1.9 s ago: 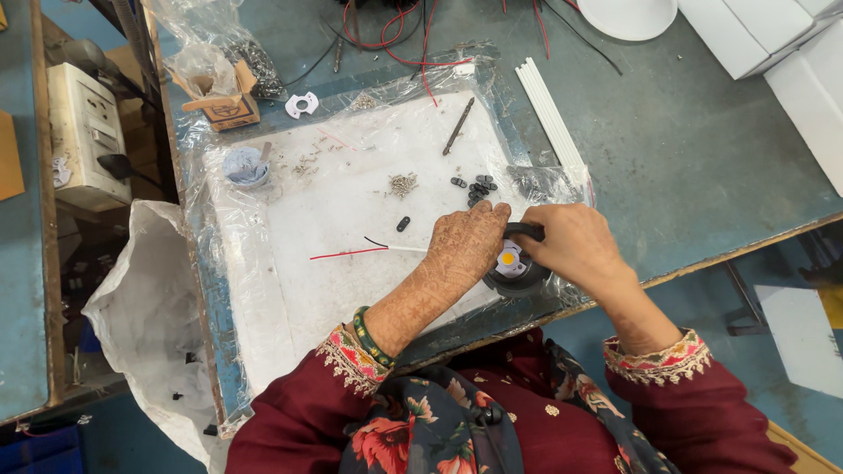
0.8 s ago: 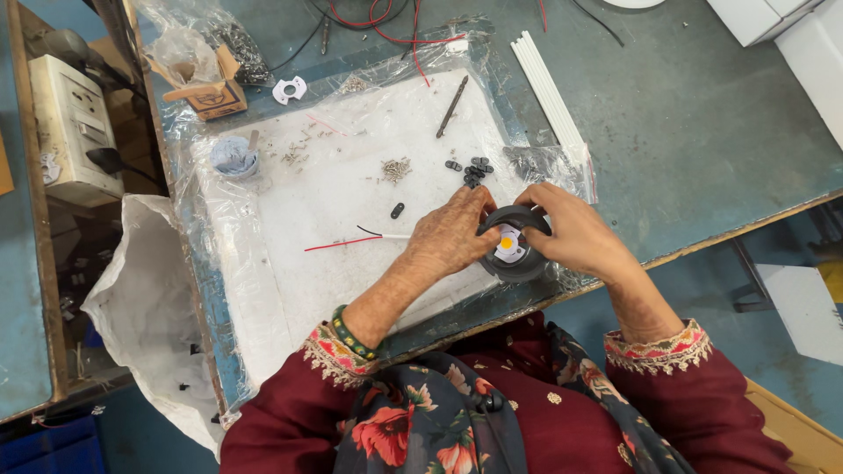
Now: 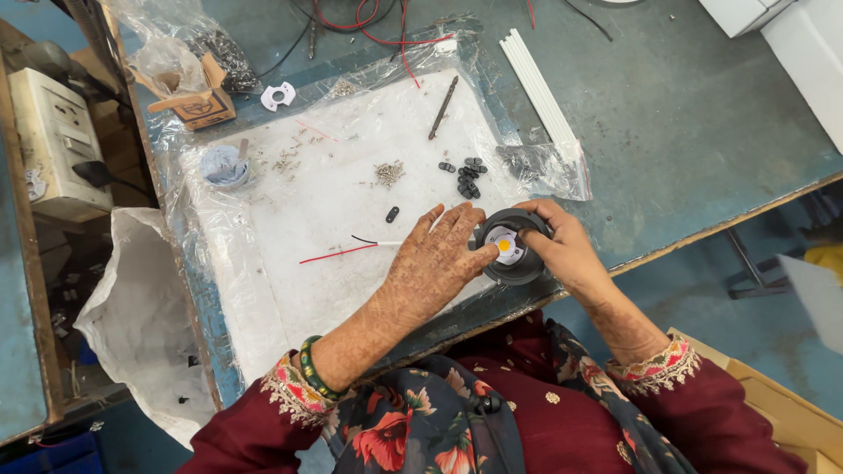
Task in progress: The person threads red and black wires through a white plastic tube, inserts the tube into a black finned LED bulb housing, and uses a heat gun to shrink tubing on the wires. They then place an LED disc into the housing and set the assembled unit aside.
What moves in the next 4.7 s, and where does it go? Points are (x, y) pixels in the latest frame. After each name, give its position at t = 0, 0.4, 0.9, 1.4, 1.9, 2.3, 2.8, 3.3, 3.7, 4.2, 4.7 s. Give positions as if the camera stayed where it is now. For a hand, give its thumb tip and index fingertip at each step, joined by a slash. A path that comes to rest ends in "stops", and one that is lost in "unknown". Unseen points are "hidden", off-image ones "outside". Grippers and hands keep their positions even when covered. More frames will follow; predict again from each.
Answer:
black finned LED housing with white-sleeved wires: (512, 248) (514, 247) (517, 248) (514, 251) (515, 249) (480, 258) (474, 278) (478, 282) (461, 286) (448, 268) (450, 273)
left hand: (480, 270)/(489, 251) (482, 268)/(494, 248) (437, 268)/(431, 236) (468, 299)/(453, 225) (516, 302)/(508, 200) (492, 307)/(457, 225) (476, 319)/(439, 267) (476, 323)/(439, 275) (465, 313)/(430, 284) (446, 296)/(416, 231) (459, 293)/(439, 236)
right hand: (523, 235)/(512, 214) (522, 236)/(512, 218) (536, 232)/(527, 210) (553, 241)/(539, 232) (544, 242)/(530, 241) (515, 261)/(508, 233) (467, 320)/(495, 236) (467, 323)/(490, 245) (457, 316)/(485, 253) (469, 287)/(453, 265) (465, 300)/(455, 271)

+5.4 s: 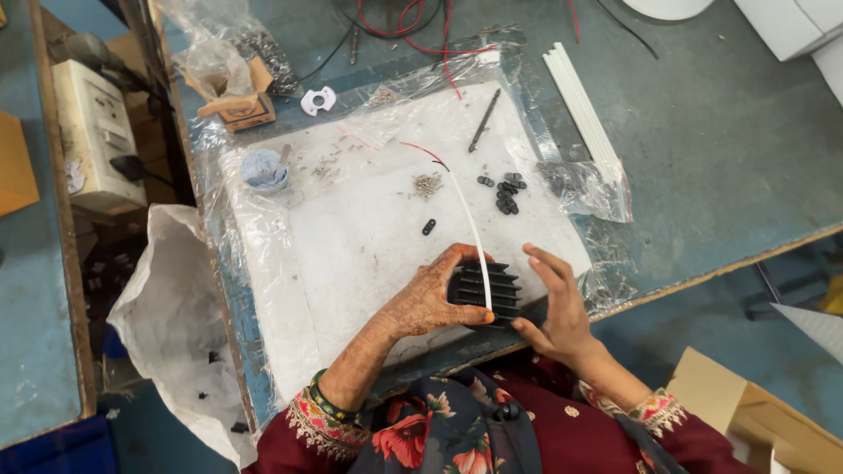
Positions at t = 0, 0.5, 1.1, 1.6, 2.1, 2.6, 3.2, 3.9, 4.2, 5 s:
black finned LED housing with white-sleeved wires: (482, 292) (480, 293) (470, 283) (465, 281) (468, 282) (467, 272) (474, 275) (480, 287) (499, 247) (483, 249)
left hand: (489, 321)/(483, 259) (481, 319)/(489, 264) (477, 302)/(478, 249) (470, 299)/(469, 244) (471, 294)/(473, 250) (468, 286)/(472, 230) (473, 293)/(482, 241) (505, 328)/(499, 273) (597, 396)/(637, 386) (401, 316)/(414, 295)
right hand: (508, 320)/(533, 261) (506, 318)/(523, 272) (511, 306)/(512, 270) (512, 291)/(509, 267) (514, 289)/(510, 268) (511, 283)/(509, 264) (484, 335)/(505, 271) (472, 315)/(479, 278) (492, 281)/(513, 245) (479, 283)/(490, 238)

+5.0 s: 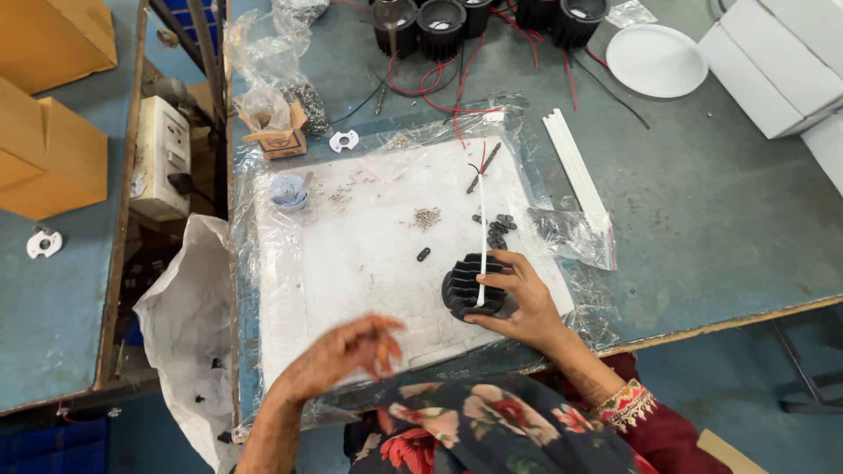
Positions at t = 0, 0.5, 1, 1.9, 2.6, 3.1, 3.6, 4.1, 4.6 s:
left hand: (390, 343)/(406, 325) (424, 264)/(417, 256) (471, 310)/(469, 295) (466, 314)/(464, 298) (470, 313)/(468, 302) (466, 321)/(469, 307) (473, 324)/(479, 311) stops
right hand: (470, 321)/(481, 277) (472, 323)/(482, 280) (471, 325)/(476, 279) (465, 323)/(472, 278) (470, 323)/(476, 277) (482, 308)/(473, 285) (515, 277)/(507, 255) (458, 233)/(461, 224) (476, 225)/(480, 220)

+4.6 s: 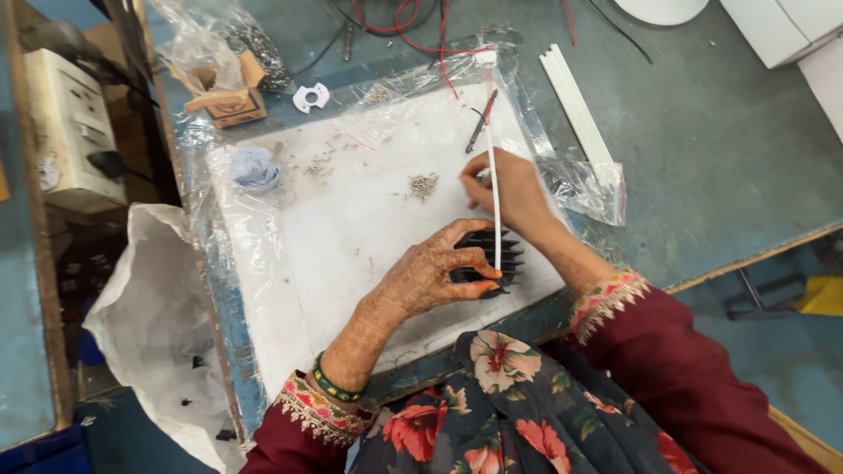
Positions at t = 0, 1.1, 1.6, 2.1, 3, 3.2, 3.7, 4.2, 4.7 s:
green electric screwdriver: outside outside outside outside outside outside (714, 62) (744, 201) (725, 207)
right hand: (470, 181)/(473, 175) (529, 297)/(509, 280) (513, 291)/(512, 279) (512, 289)/(509, 278) outside unknown

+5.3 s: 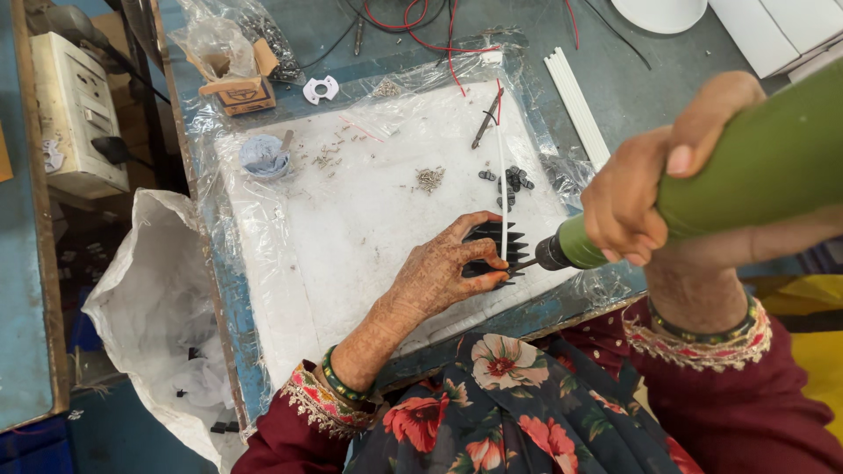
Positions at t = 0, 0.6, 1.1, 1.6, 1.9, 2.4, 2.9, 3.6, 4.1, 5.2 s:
green electric screwdriver: (724, 178) (724, 188) (713, 184) (748, 163) (749, 123) (776, 93) (756, 93) (746, 124) (747, 128) (738, 105)
left hand: (502, 283)/(495, 271) (502, 282)/(494, 270) (503, 285)/(496, 272) (504, 280)/(496, 268) (497, 275)/(497, 249) (399, 176)/(393, 172) (468, 258)/(469, 250) (477, 262)/(480, 253) (480, 259)/(483, 250) (484, 251)/(476, 219)
right hand: outside/(696, 157) (803, 164)/(670, 174) (805, 167)/(663, 168) (832, 137)/(731, 147) outside/(737, 110) outside/(708, 120) outside/(706, 103) outside/(728, 102) outside/(727, 108) outside/(659, 140)

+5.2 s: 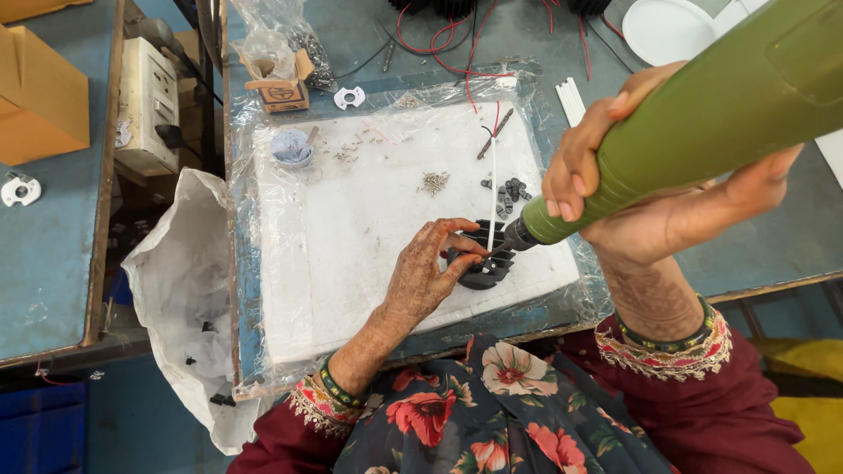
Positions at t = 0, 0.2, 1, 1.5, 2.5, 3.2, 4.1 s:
green electric screwdriver: (692, 121) (692, 121) (678, 110) (666, 116) (602, 124) (716, 125) (683, 134)
left hand: (477, 259)/(471, 227) (476, 259)/(471, 229) (480, 278)/(481, 233) (485, 285)/(481, 234) (497, 292)/(478, 221) stops
right hand: (821, 163)/(622, 151) (812, 160)/(621, 154) (773, 161)/(591, 139) (745, 160)/(567, 132) (648, 188)/(501, 161) (840, 180)/(622, 137) (771, 200)/(611, 137)

